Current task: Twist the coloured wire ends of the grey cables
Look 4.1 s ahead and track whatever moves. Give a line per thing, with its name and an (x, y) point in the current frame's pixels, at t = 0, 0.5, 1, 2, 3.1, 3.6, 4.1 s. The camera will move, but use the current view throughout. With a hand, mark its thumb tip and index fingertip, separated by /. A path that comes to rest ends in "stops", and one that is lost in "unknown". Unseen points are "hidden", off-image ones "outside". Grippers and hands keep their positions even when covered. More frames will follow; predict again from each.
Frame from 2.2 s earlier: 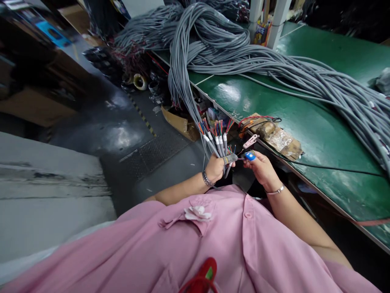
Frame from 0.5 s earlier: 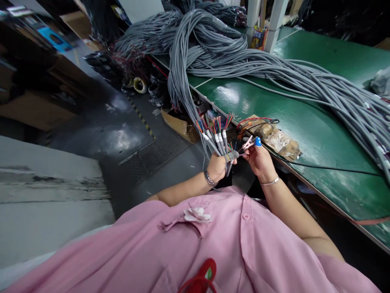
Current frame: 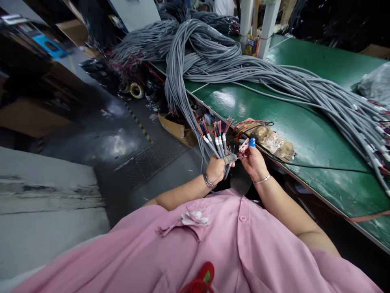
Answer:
bunch of grey cables with coloured wire ends: (218, 146) (214, 152) (220, 154) (223, 147) (214, 152) (211, 146) (221, 145)
right hand: (253, 139)/(245, 146) (243, 156)/(239, 158) (240, 158)/(241, 160) (253, 138)/(245, 144) (237, 160)/(239, 162) (251, 150)/(247, 152) (254, 138)/(247, 145)

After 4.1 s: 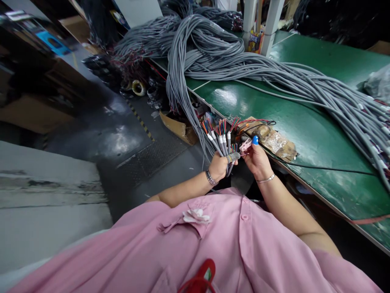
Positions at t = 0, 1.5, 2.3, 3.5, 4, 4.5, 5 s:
bunch of grey cables with coloured wire ends: (222, 144) (216, 152) (222, 147) (215, 143) (216, 147) (212, 150) (194, 144)
left hand: (239, 154)/(235, 158) (233, 160)/(231, 165) (238, 155)/(236, 161) (233, 149)/(230, 153) (233, 152)/(231, 157) (231, 158)/(231, 153) (215, 155)/(219, 146)
right hand: (256, 138)/(248, 145) (237, 162)/(239, 161) (255, 139)/(248, 145) (256, 140)/(247, 145) (257, 140)/(246, 145) (259, 152)/(252, 154) (244, 174)/(242, 170)

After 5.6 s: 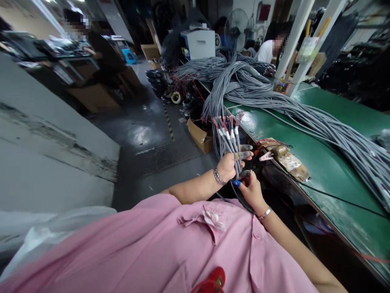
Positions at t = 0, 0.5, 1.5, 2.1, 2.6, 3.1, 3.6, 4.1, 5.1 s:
bunch of grey cables with coloured wire ends: (231, 142) (239, 150) (238, 151) (221, 149) (243, 151) (241, 154) (246, 161) (242, 158) (242, 154)
single grey cable with coloured wire ends: hidden hidden hidden (285, 181) (252, 177) (244, 178) (244, 181) (242, 177) (242, 175)
left hand: (248, 154)/(251, 151) (251, 161)/(255, 161) (243, 172)/(252, 161) (230, 155)/(230, 159) (255, 164)/(255, 164) (254, 166)/(250, 171) (256, 173)/(250, 177) (254, 165)/(249, 170) (254, 164)/(251, 166)
right hand: (237, 182)/(242, 177) (238, 182)/(239, 176) (242, 176)/(242, 172) (280, 177)/(268, 173) (245, 180)/(241, 188) (251, 177)/(248, 173) (256, 168)/(257, 170) stops

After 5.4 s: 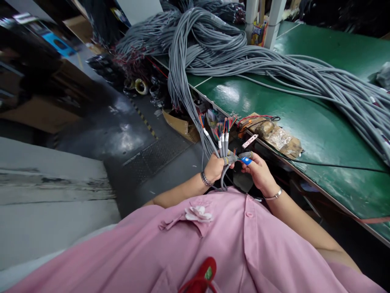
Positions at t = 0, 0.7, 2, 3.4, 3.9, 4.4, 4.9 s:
bunch of grey cables with coloured wire ends: (221, 147) (224, 149) (230, 137) (224, 144) (227, 141) (220, 143) (223, 142)
single grey cable with coloured wire ends: (224, 172) (225, 173) (224, 162) (224, 171) (227, 169) (225, 170) (229, 170)
left hand: (236, 157)/(234, 161) (238, 159)/(234, 164) (239, 152)/(238, 154) (238, 157)/(236, 162) (240, 153)/(238, 159) (236, 154)/(234, 160) (239, 152)/(239, 158)
right hand: (244, 159)/(243, 158) (242, 157)/(242, 158) (260, 135)/(248, 142) (256, 141)/(249, 144) (255, 137)/(249, 142) (258, 138)/(249, 143) (255, 138)/(250, 141)

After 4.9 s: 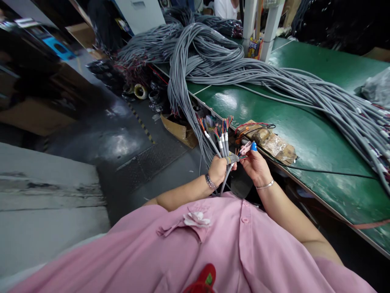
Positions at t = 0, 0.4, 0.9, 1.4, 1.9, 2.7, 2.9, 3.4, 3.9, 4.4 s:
left hand: (236, 158)/(236, 164) (233, 160)/(231, 167) (236, 168)/(231, 170) (233, 161)/(230, 164) (238, 166)/(234, 169) (235, 164)/(231, 167) (234, 163)/(230, 166) (234, 159)/(230, 162) (241, 159)/(237, 163) (236, 159)/(233, 160)
right hand: (252, 144)/(247, 147) (249, 154)/(241, 156) (235, 163)/(235, 163) (238, 161)/(238, 162) (239, 158)/(240, 160) (237, 161)/(240, 163) (238, 159)/(240, 163) (252, 153)/(245, 158) (256, 142)/(248, 150) (254, 145)/(246, 149)

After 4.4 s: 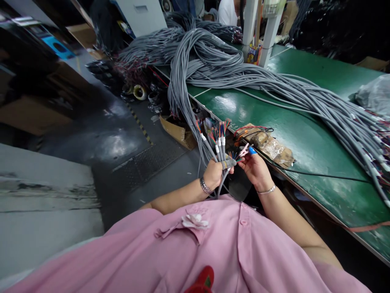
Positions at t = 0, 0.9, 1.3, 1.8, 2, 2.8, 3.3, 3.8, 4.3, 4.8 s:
bunch of grey cables with coloured wire ends: (218, 151) (219, 153) (223, 156) (219, 156) (222, 155) (215, 153) (218, 155) (215, 153) (220, 148) (226, 148)
left hand: (235, 161)/(232, 163) (235, 162)/(231, 165) (238, 169)/(233, 172) (235, 168)/(231, 171) (236, 168)/(233, 171) (231, 162)/(229, 164) (234, 163)/(231, 166) (231, 162)/(230, 167) (235, 160)/(231, 164) (237, 162)/(234, 164)
right hand: (252, 148)/(245, 152) (255, 152)/(241, 157) (237, 164)/(238, 165) (243, 166)/(241, 164) (237, 165)/(237, 164) (236, 162)/(238, 164) (237, 161)/(239, 164) (237, 163)/(238, 165) (250, 150)/(244, 155) (253, 146)/(246, 152)

